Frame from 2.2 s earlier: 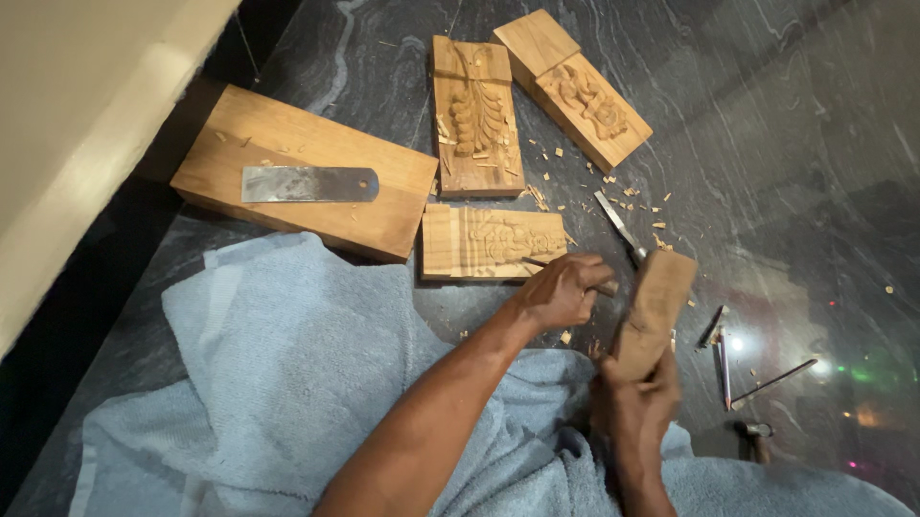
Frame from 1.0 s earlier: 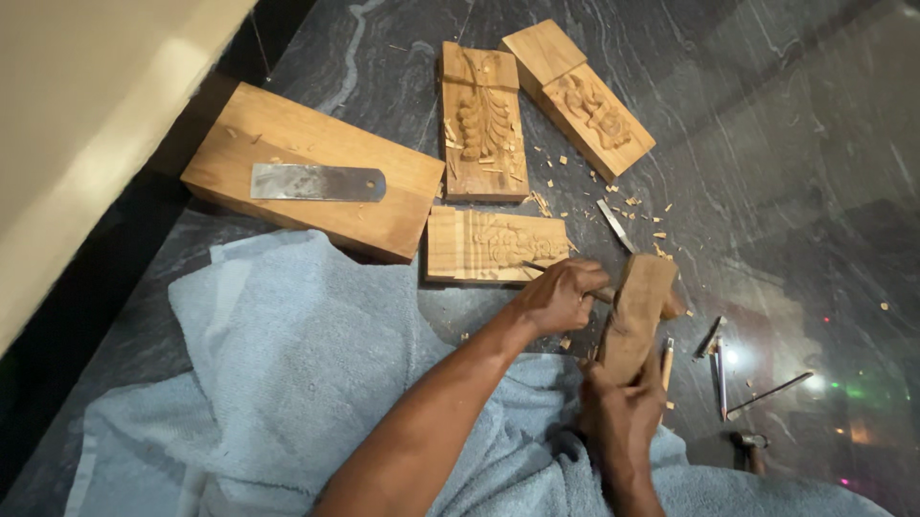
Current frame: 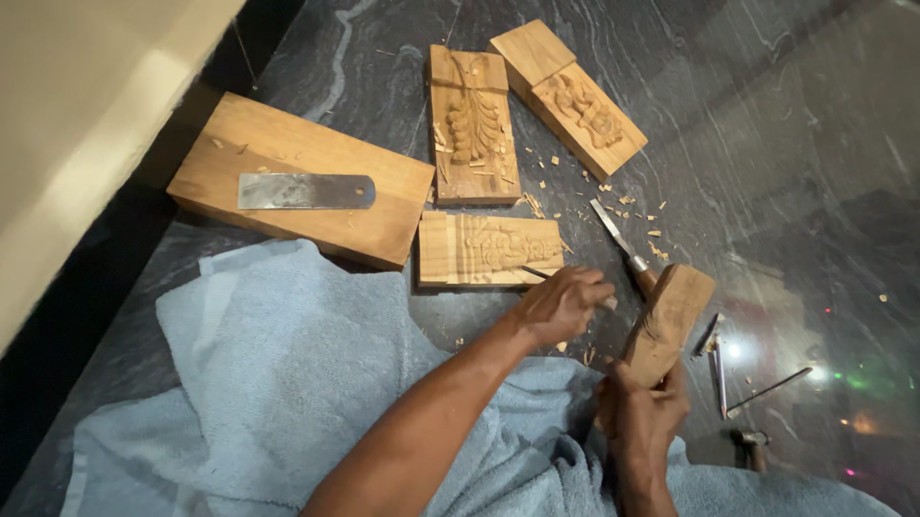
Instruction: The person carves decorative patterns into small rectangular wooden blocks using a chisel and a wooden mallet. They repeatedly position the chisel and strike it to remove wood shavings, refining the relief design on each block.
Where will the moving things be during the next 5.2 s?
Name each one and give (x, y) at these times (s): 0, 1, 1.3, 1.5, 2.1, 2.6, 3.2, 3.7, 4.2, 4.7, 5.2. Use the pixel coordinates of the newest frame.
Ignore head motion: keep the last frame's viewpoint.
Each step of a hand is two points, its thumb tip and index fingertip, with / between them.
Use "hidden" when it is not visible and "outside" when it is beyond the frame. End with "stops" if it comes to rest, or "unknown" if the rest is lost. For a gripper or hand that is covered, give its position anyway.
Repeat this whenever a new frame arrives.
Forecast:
wooden block mallet: (660, 339) (658, 335) (628, 332) (627, 335) (660, 340) (654, 336) (633, 336) (648, 336) (636, 332) stops
left hand: (589, 306)/(603, 303) (587, 292)/(609, 279) (593, 288)/(607, 279) (593, 288)/(605, 281) (594, 292)/(613, 279) (584, 292)/(600, 292) (579, 294)/(590, 290) (577, 291)/(595, 296) (578, 298)/(597, 291) (581, 295)/(597, 292) (573, 299)/(593, 292)
right hand: (613, 362)/(634, 351) (616, 356)/(636, 344) (597, 361)/(615, 340) (596, 363)/(610, 342) (620, 358)/(635, 349) (614, 359)/(631, 342) (592, 360)/(614, 344) (609, 360)/(625, 345) (603, 356)/(613, 343) (595, 361)/(612, 347) (592, 358)/(615, 341)

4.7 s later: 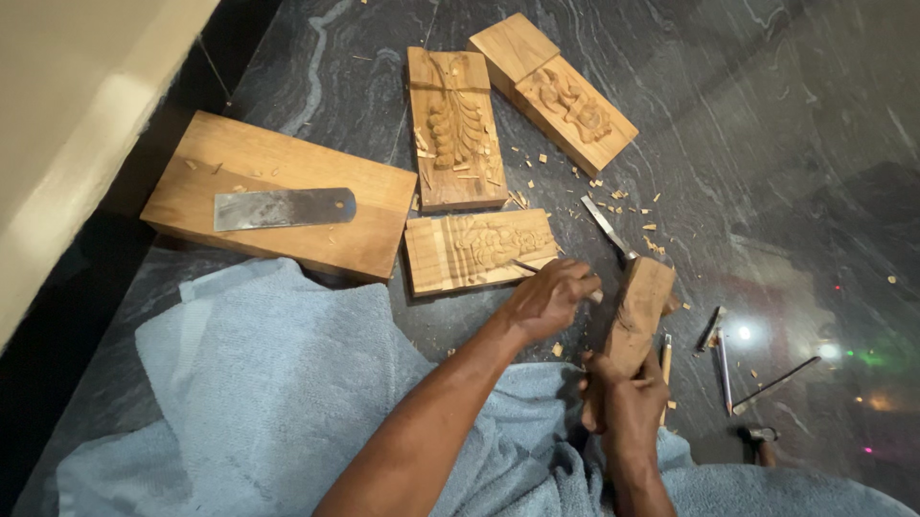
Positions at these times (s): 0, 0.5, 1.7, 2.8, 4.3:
wooden block mallet: (632, 333) (631, 328) (610, 351) (624, 348) (624, 348)
small wooden-handled carving chisel: (562, 281) (559, 277) (476, 191) (666, 327) (664, 337)
pale wooden block with carved seated figure: (480, 251) (480, 251) (480, 251) (487, 245) (485, 281)
left hand: (576, 290)/(592, 286) (568, 294)/(588, 287) (490, 180)/(493, 177) (464, 309)/(466, 204) (458, 323)/(467, 234)
right hand: (592, 358)/(610, 342) (589, 355)/(613, 335) (576, 365)/(586, 353) (643, 329)/(629, 328) (652, 338)/(632, 333)

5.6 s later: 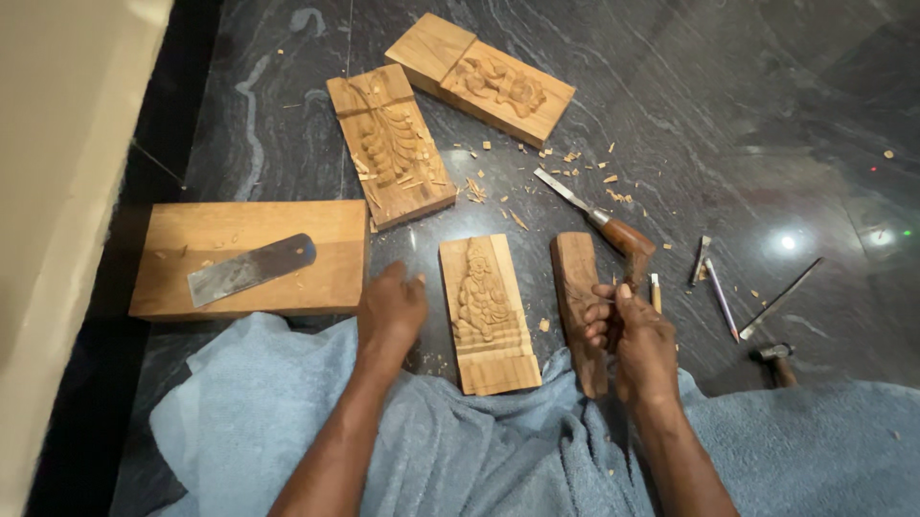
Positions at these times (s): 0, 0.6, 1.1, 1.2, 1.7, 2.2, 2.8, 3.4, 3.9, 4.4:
small wooden-handled carving chisel: (632, 284) (584, 279) (608, 253) (584, 274) (626, 262) (539, 296) (637, 334) (535, 304) (557, 282) (672, 252)
pale wooden block with carved seated figure: (489, 313) (489, 313) (489, 313) (489, 313) (489, 313) (489, 313) (489, 313) (476, 310) (497, 301) (554, 294)
left hand: (420, 276)/(404, 264) (469, 277)/(477, 274) (495, 267)/(506, 269) (502, 282)/(515, 291) (454, 270)/(444, 248) (543, 302)/(538, 273) (563, 361)/(575, 347) (526, 337)/(427, 273) (528, 337)/(466, 256) (546, 374)/(560, 236)
right hand: (627, 289)/(597, 293) (579, 293)/(561, 298) (613, 259)/(592, 273) (590, 277)/(569, 291) (627, 266)/(604, 278) (551, 318)/(542, 305) (647, 284)/(617, 287) (536, 310)/(530, 292) (556, 276)/(554, 277) (657, 264)/(626, 232)

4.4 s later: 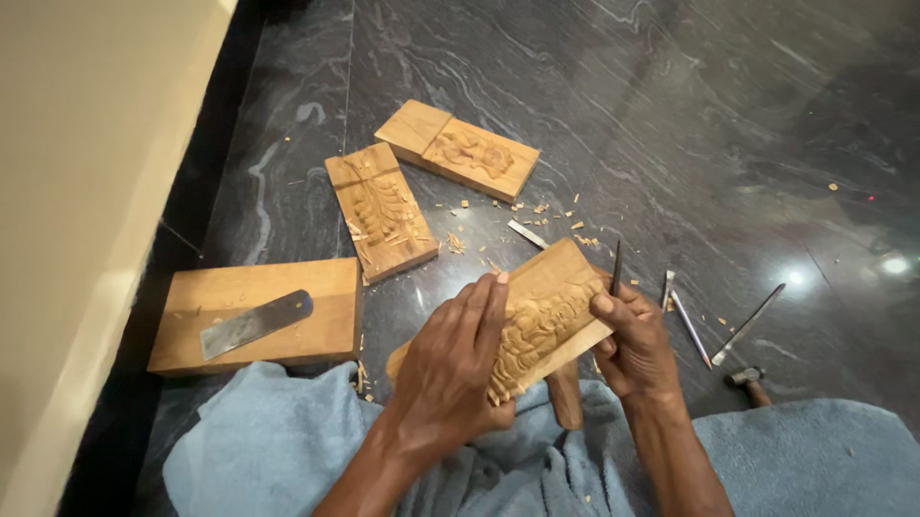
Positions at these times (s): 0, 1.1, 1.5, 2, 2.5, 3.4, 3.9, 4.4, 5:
wooden block mallet: (563, 385) (563, 385) (563, 385) (563, 385) (550, 341) (544, 329) (564, 306) (531, 314) (519, 311)
small wooden-handled carving chisel: (615, 287) (577, 315) (517, 320) (457, 265) (480, 260) (515, 260) (523, 267) (443, 216) (441, 240)
pale wooden block with carved seated figure: (510, 330) (451, 333) stops
left hand: (508, 405)/(502, 278) (457, 316)/(464, 266) (512, 337)/(518, 319) (473, 290)/(474, 287) (486, 293)/(486, 288) (499, 295)/(507, 293) (499, 300)/(512, 296) (453, 232)/(469, 237) (446, 258)/(441, 229)
right hand: (601, 299)/(578, 272) (566, 322)/(560, 301) (511, 316)/(515, 278) (563, 373)/(599, 349) (567, 372)/(582, 348) (571, 373)/(579, 356) (595, 356)/(604, 335) (542, 348)/(549, 331) (545, 348)/(546, 327)

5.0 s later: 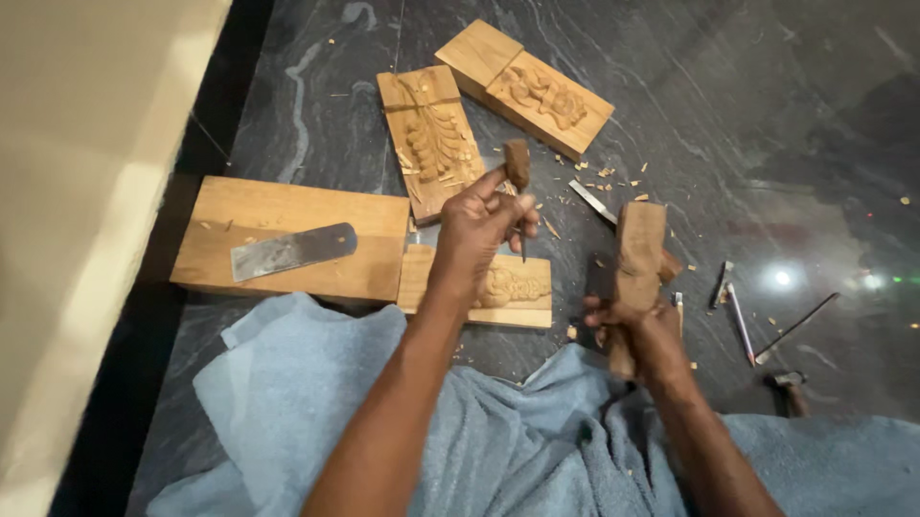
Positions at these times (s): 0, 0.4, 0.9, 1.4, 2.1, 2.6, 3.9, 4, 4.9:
wooden block mallet: (635, 283) (645, 305) (642, 304) (641, 303) (635, 301) (656, 273) (637, 237) (627, 238) (664, 248)
small wooden-handled carving chisel: (519, 184) (533, 212) (553, 222) (566, 232) (570, 229) (573, 239) (568, 239) (566, 240) (536, 204)
left hand: (522, 205)/(518, 171) (530, 233)/(534, 226) (531, 250)/(537, 250) (537, 256)/(551, 255) (537, 252)/(554, 254) (537, 266)/(542, 266) (539, 267)/(539, 265) (537, 262)/(539, 262) (525, 238)/(532, 235)
right hand: (600, 317)/(603, 296) (617, 344)/(615, 322) (619, 348)/(621, 326) (623, 347)/(629, 328) (619, 344)/(628, 319) (636, 326)/(657, 297) (631, 301)/(684, 233) (635, 301)/(683, 232) (644, 301)/(701, 244)

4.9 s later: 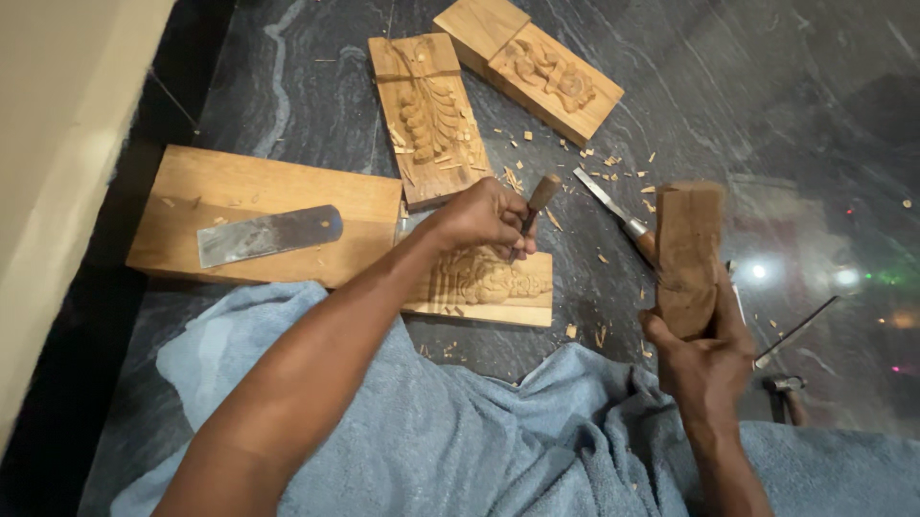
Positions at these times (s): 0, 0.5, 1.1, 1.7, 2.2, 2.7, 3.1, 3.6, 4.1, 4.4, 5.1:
wooden block mallet: (687, 269) (675, 274) (668, 265) (617, 192) (658, 187) (697, 273) (678, 274) (674, 273) (597, 150) (564, 143) (668, 246)
small wooden-handled carving chisel: (536, 204) (536, 205) (541, 213) (538, 215) (528, 214) (498, 205) (497, 204) (500, 205) (501, 205) (507, 204) (479, 200)
left hand: (523, 239)/(530, 237) (519, 240)/(526, 236) (517, 245)/(526, 244) (518, 250)/(523, 250) (516, 244)/(520, 247) (503, 241)/(506, 231) (503, 239)/(504, 230) (503, 241)/(503, 233) (505, 242)/(506, 237) (504, 244)/(505, 240) (498, 232)/(496, 224)
right hand: (648, 314)/(709, 257) (639, 320)/(703, 265) (637, 312)/(704, 251) (628, 257)/(657, 165) (642, 250)/(702, 177) (659, 317)/(697, 273) (648, 323)/(693, 274) (641, 319)/(691, 265) (601, 224)/(630, 135) (589, 215)/(591, 126) (643, 299)/(689, 237)

